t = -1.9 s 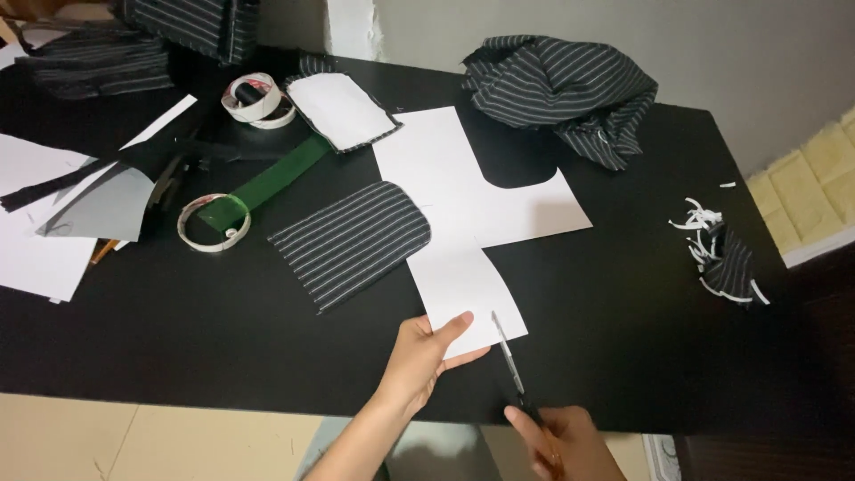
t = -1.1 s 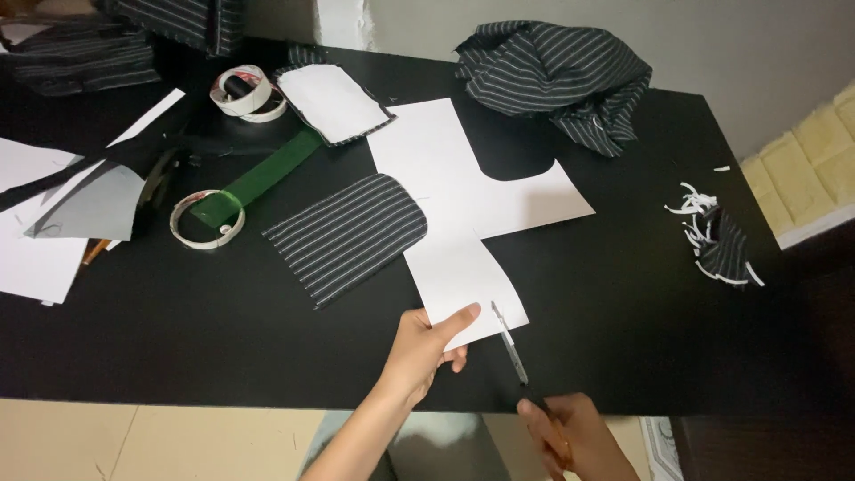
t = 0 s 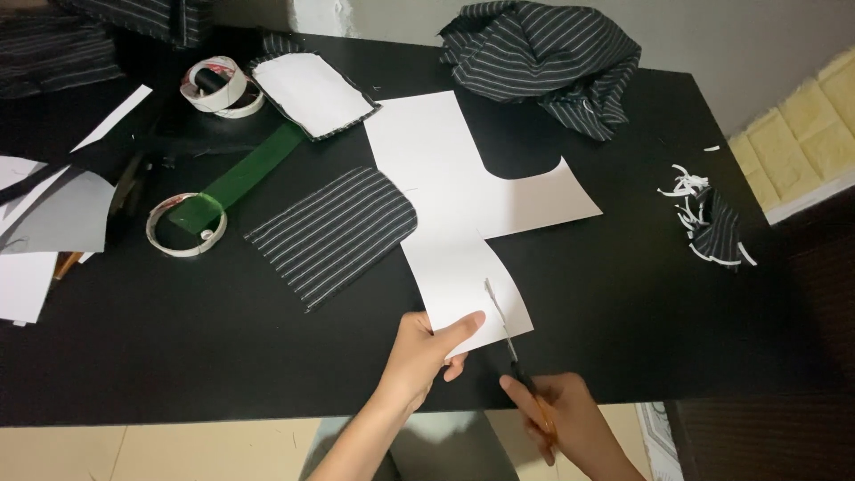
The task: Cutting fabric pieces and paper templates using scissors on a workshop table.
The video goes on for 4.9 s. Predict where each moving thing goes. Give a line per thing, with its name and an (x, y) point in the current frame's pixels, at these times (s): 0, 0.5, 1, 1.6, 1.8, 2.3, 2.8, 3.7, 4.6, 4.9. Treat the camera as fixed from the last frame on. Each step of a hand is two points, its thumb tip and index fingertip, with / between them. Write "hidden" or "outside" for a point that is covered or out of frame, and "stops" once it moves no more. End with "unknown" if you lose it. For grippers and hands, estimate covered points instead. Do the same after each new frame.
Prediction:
orange-handled scissors: (516, 363) (515, 363) (521, 361) (567, 426) (569, 430) (540, 430) (508, 425) (515, 411) (472, 299) (471, 304)
small white scrap: hidden hidden hidden (543, 385) (552, 395) (529, 404) (470, 377) (432, 325) (450, 240) (461, 251)
left hand: (480, 316)/(458, 356) (481, 315)/(458, 353) (474, 308)/(447, 349) (519, 373)/(536, 371) (533, 384)/(535, 383) (526, 420)/(526, 397) (469, 386)/(467, 376) (431, 332)/(426, 340) (450, 249)/(452, 244) (459, 264)/(460, 252)
right hand: (505, 380)/(523, 419) (501, 380)/(534, 419) (512, 379)/(536, 422) (560, 443)/(586, 479) (570, 459)/(587, 474) (539, 453)/outside (503, 456)/(532, 479) (507, 439)/outside (460, 319)/(474, 350) (457, 324)/(472, 355)

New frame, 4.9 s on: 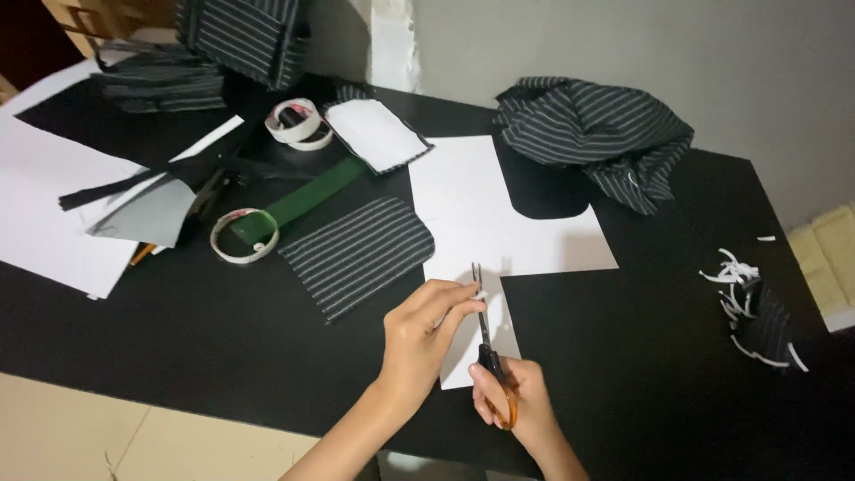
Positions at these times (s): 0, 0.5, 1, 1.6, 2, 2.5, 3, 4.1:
small white scrap: (481, 295) (479, 292) (463, 279) hidden hidden hidden hidden (396, 259)
left hand: (478, 307)/(481, 296) (482, 305)/(480, 300) (462, 286)/(465, 295) (455, 285)/(466, 284) (480, 301)/(480, 294) (447, 268)/(440, 268) (466, 293)/(469, 281) (391, 259)/(411, 253)
right hand: (469, 368)/(480, 402) (468, 366)/(494, 390) (463, 368)/(492, 403) (483, 376)/(488, 406) (479, 380)/(484, 413) (480, 385)/(484, 412) (480, 386)/(487, 416) (493, 384)/(493, 411)

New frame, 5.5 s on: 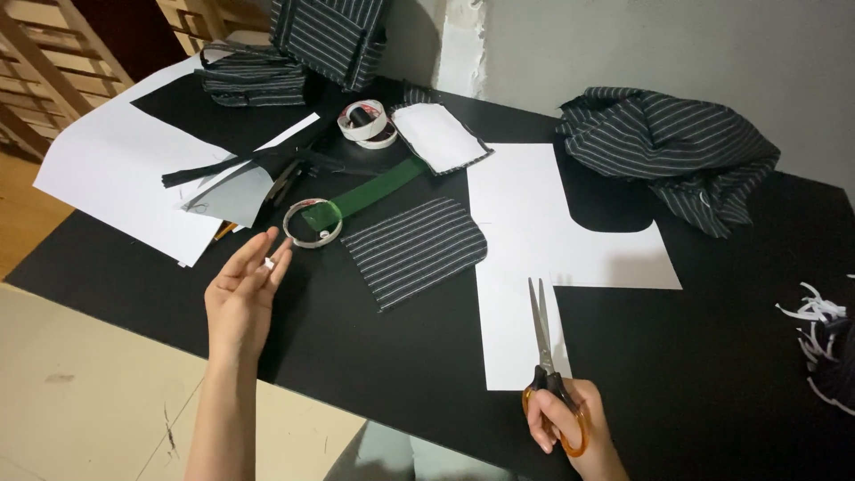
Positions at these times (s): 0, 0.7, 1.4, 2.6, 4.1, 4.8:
orange-handled scissors: (546, 367) (546, 368) (547, 367) (547, 332) (532, 334) (532, 334)
left hand: (266, 267)/(266, 239) (251, 252)/(262, 252) (286, 260)/(300, 258) (425, 294)/(441, 275) (475, 317)/(490, 290) (473, 322)/(488, 297)
right hand: (537, 396)/(537, 422) (533, 392)/(535, 426) (533, 394)/(537, 425) (536, 363)/(556, 371) outside outside

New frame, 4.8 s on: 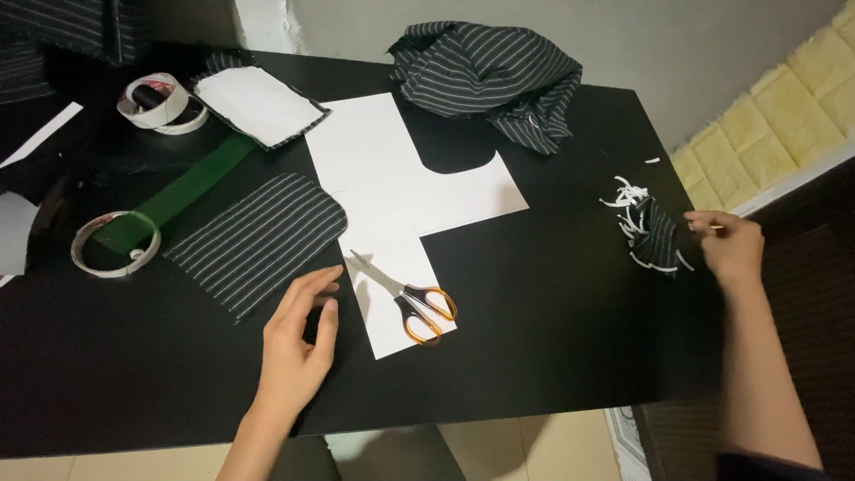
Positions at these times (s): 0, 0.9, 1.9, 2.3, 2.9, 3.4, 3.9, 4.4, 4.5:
orange-handled scissors: (403, 293) (403, 293) (484, 297) (465, 269) (477, 238) (488, 363) (462, 341) stops
white paper template: (394, 208) (394, 208) (394, 208) (394, 208) (396, 217) (397, 204) (401, 214) (410, 223) (410, 224)
left hand: (329, 304)/(340, 272) (320, 301)/(334, 285) (407, 349)/(384, 308) (416, 352)/(384, 297) (359, 276)/(372, 287) (383, 269)/(377, 231) (394, 287)/(387, 236) (402, 305)/(395, 241) (403, 306)/(394, 243)
right hand: (696, 228)/(686, 218) (447, 306)/(451, 293) (457, 320)/(473, 317) (440, 291)/(452, 293) (434, 269)/(452, 264) (497, 366)/(493, 416) (466, 361)/(464, 393) (443, 354)/(446, 379) (439, 352)/(445, 376)

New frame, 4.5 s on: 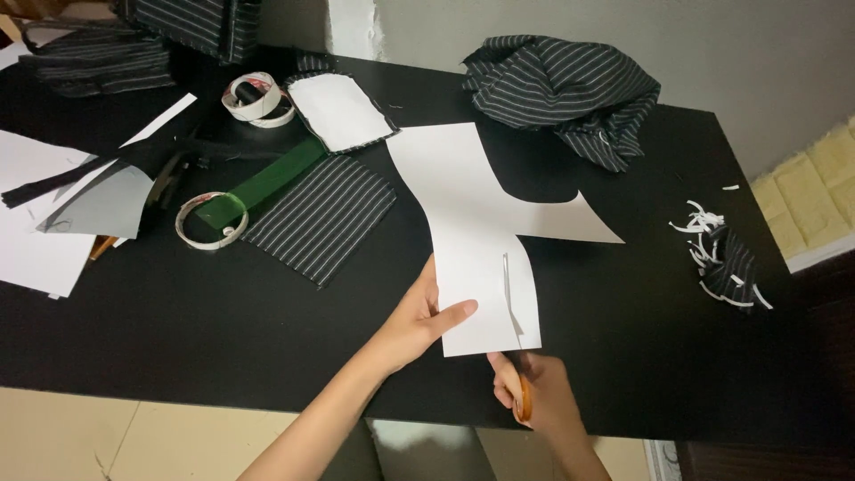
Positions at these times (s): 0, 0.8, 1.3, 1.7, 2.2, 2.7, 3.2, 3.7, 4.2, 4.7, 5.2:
orange-handled scissors: (518, 342) (508, 358) (504, 354) (504, 357) (506, 355) (512, 356) (513, 355) (514, 356) (521, 355) (520, 353) (550, 411)
white paper template: (477, 227) (469, 234) (468, 232) (467, 235) (466, 238) (468, 241) (464, 244) (463, 243) (461, 246) (464, 253) (453, 227)
left hand: (474, 303)/(467, 242) (440, 259)/(469, 256) (439, 259)/(467, 255) (439, 260)/(465, 254) (447, 262)/(469, 256) (448, 268)/(471, 261) (453, 272)/(475, 276) (453, 272)/(475, 275) (457, 278)/(474, 284) (461, 286)/(470, 302) (444, 259)/(457, 270)
right hand: (491, 356)/(495, 381) (488, 377)/(494, 397) (492, 378)/(491, 385) (488, 375)/(493, 404) (485, 373)/(493, 405) (499, 368)/(493, 403) (502, 376)/(510, 409) (508, 380)/(508, 406) (515, 396)/(521, 414) (505, 379)/(527, 417) (543, 428)/(549, 452)

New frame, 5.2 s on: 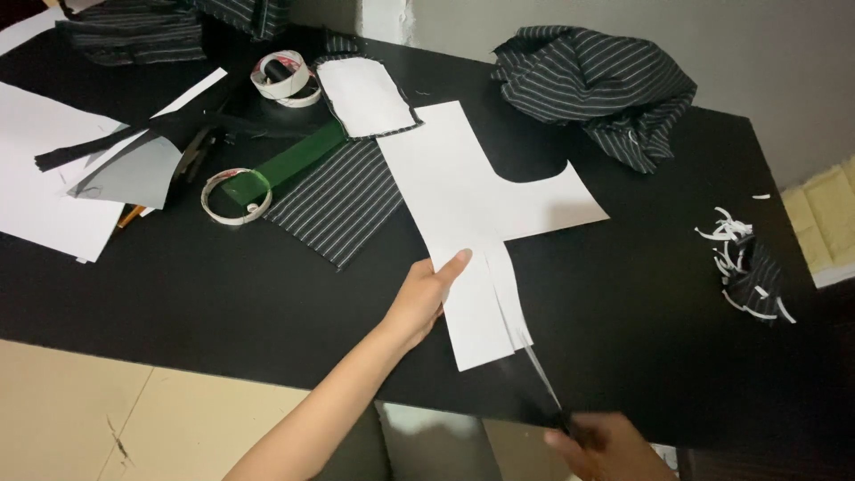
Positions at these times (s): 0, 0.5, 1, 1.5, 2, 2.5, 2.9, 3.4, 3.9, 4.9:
orange-handled scissors: (560, 412) (571, 347) (613, 311) (632, 329) (632, 329) (632, 329) (632, 329) (632, 329) (632, 329) (617, 313)
pinstriped fabric piece with rounded end: (338, 200) (338, 200) (333, 205) (345, 243) (553, 284) (523, 295) (526, 297) (522, 296) (521, 296) (481, 258)
left hand: (465, 252)/(476, 264) (353, 258)/(336, 240) (337, 272)/(323, 219) (253, 312)/(283, 262) (428, 295)/(441, 254) (466, 340)/(437, 259) (469, 331)/(433, 251) (473, 355)/(467, 316) (479, 362)/(466, 319) (460, 328)/(459, 310)
right hand: (552, 428)/(557, 452) (527, 369)/(519, 354) (612, 344)/(635, 330) (587, 351)/(545, 349) (558, 294)/(583, 266) (523, 323)/(549, 359) (529, 309)/(547, 354) (530, 323)/(554, 353) (533, 325)/(551, 342) (615, 342)/(629, 330)

